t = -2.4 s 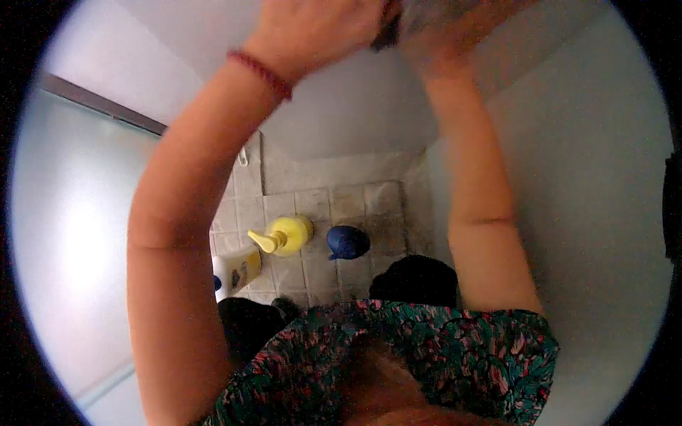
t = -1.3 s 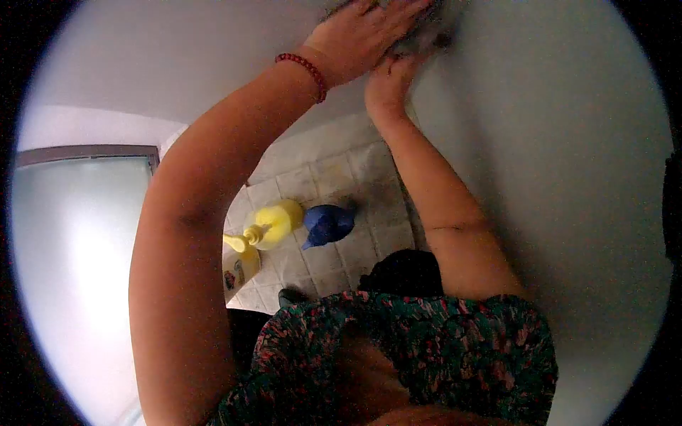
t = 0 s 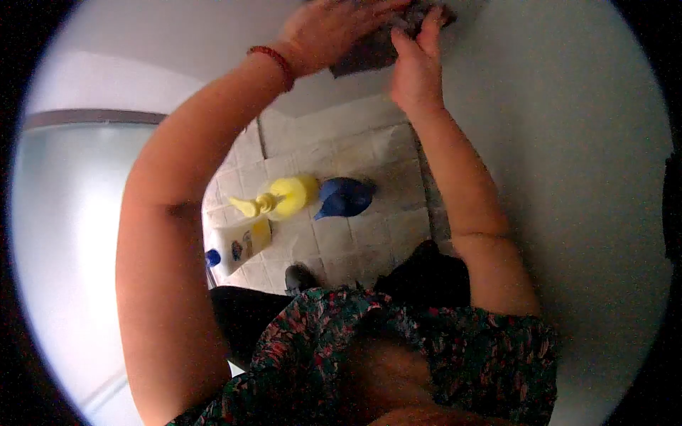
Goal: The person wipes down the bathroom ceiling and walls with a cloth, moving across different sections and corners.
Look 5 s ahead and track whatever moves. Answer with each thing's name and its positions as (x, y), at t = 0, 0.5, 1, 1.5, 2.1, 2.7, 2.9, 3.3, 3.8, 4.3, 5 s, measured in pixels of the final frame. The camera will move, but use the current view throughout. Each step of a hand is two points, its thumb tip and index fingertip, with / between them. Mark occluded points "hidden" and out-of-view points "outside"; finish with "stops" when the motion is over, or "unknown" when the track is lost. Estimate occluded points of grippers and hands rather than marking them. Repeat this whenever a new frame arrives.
gray cleaning cloth: (382, 40) (582, 38) (536, 63) (601, 60) hidden hidden hidden hidden hidden hidden hidden
left hand: (336, 26)/(372, 2) (568, 30)/(580, 20) (516, 63)/(532, 60) (586, 50)/(595, 51) unknown
right hand: (377, 12)/outside (584, 35)/(594, 20) (552, 77)/(544, 64) (611, 74)/(609, 61) unknown

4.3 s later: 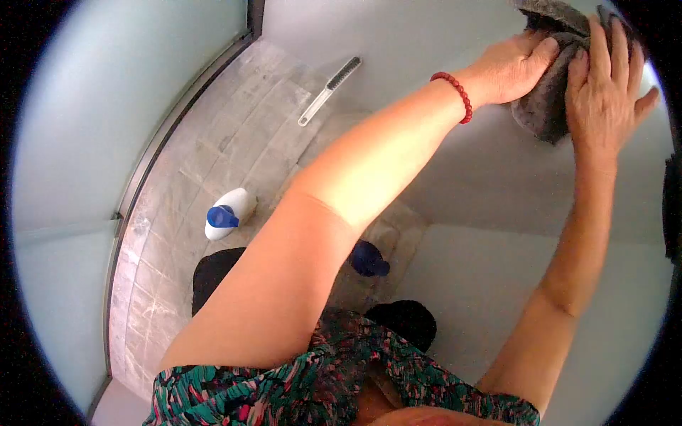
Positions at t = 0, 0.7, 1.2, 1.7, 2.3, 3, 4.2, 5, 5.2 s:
gray cleaning cloth: (556, 69) (447, 96) (452, 79) (435, 75) (433, 85) (424, 85) (460, 58) (543, 128) (519, 127)
left hand: (551, 49)/(546, 48) (457, 81)/(463, 89) (455, 78)/(462, 80) (441, 85)/(441, 84) (435, 82)/(435, 80) (420, 71)/(416, 72) (477, 81)/(483, 60) (542, 143)/(585, 134) (528, 149)/(567, 136)
right hand: (584, 48)/(594, 19) (464, 85)/(472, 88) (459, 75)/(469, 66) (426, 95)/(443, 94) (414, 106)/(428, 96) (409, 113)/(415, 108) (406, 85)/(408, 50) (530, 154)/(532, 136) (508, 149)/(506, 133)

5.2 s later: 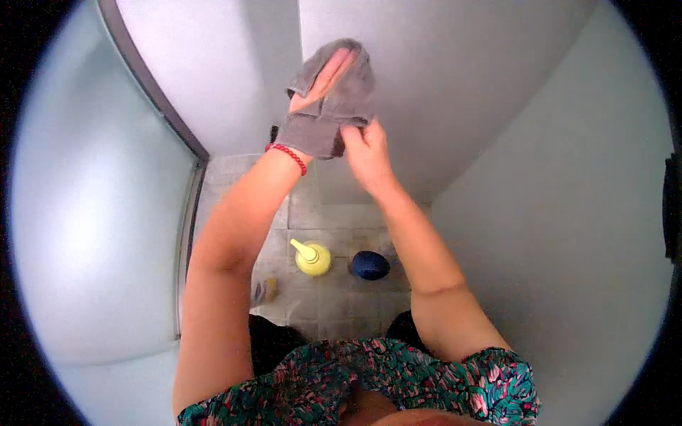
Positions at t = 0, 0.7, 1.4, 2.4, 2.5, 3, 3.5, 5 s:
gray cleaning cloth: (330, 98) (345, 83) (346, 92) (377, 53) (389, 76) (418, 55) (420, 124) (427, 205)
left hand: (353, 102)/(363, 61) (357, 76)/(352, 39) (346, 68)/(354, 48) (377, 56)/(377, 21) (387, 71)/(398, 40) (419, 36)/(437, 15) (417, 126)/(438, 115) (453, 226)/(457, 214)
right hand: (343, 117)/(340, 108) (349, 101)/(335, 98) (352, 103)/(341, 104) (380, 87)/(374, 75) (387, 94)/(387, 82) (419, 94)/(417, 77) (444, 122)/(452, 119) (433, 198)/(438, 183)

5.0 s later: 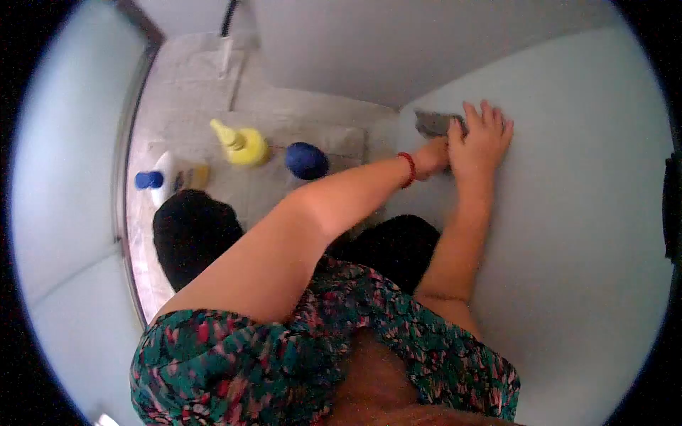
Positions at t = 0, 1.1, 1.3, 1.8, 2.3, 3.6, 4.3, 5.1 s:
gray cleaning cloth: (439, 125) (331, 87) (335, 86) (323, 87) (328, 86) (319, 75) (325, 81) (319, 75)
left hand: (466, 165)/(473, 152) (334, 94)/(334, 84) (339, 85)/(337, 78) (315, 89)/(321, 80) (322, 86)/(324, 81) (323, 82)/(323, 75) (320, 88)/(323, 82) (325, 86)/(327, 69)
right hand: (463, 119)/(475, 102) (343, 84)/(339, 80) (344, 83)/(341, 79) (334, 71)/(335, 73) (340, 67)/(341, 70) (329, 70)/(333, 69) (335, 72)/(337, 72) (330, 67)/(335, 69)

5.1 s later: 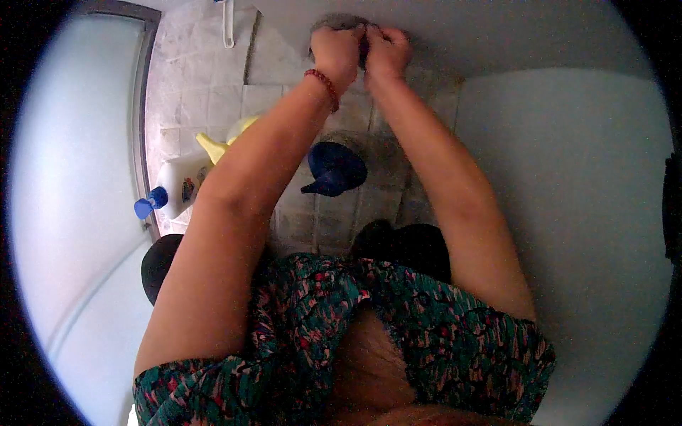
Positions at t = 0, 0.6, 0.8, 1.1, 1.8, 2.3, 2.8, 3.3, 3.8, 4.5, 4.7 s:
gray cleaning cloth: (350, 35) (348, 35) (353, 45) (330, 51) (392, 54) (335, 34) (225, 18) (328, 4) (136, 220) hidden (153, 354)
left hand: (360, 50)/(360, 27) (350, 39)/(351, 34) (343, 54)/(353, 35) (329, 53)/(326, 45) (391, 61)/(389, 50) unknown
right hand: (364, 25)/(372, 27) (366, 24)/(372, 24) (364, 26)/(371, 26) (335, 41)/(333, 38) (399, 39)/(396, 36) unknown

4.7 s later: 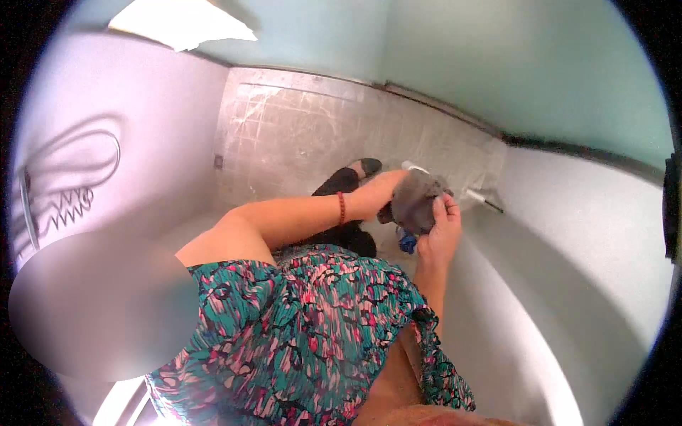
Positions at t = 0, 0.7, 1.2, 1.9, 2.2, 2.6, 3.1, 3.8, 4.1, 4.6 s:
gray cleaning cloth: (413, 202) (421, 148) (505, 89) (455, 66) (465, 73) (461, 80) (426, 61) (463, 97) (485, 107) (480, 104)
left hand: (413, 195)/(424, 180) (394, 129)/(388, 124) (497, 95)/(496, 86) (442, 48)/(424, 54) (468, 60)/(444, 49) (474, 75)/(456, 62) (412, 40)/(394, 44) (462, 80)/(457, 80) (485, 93)/(478, 87) (470, 85)/(471, 90)
right hand: (440, 197)/(442, 192) (441, 149)/(440, 129) (529, 119)/(520, 94) (488, 90)/(477, 65) (500, 118)/(496, 87) (485, 126)/(484, 105) (466, 92)/(459, 65) (490, 123)/(485, 110) (507, 132)/(502, 122) (487, 122)/(480, 111)

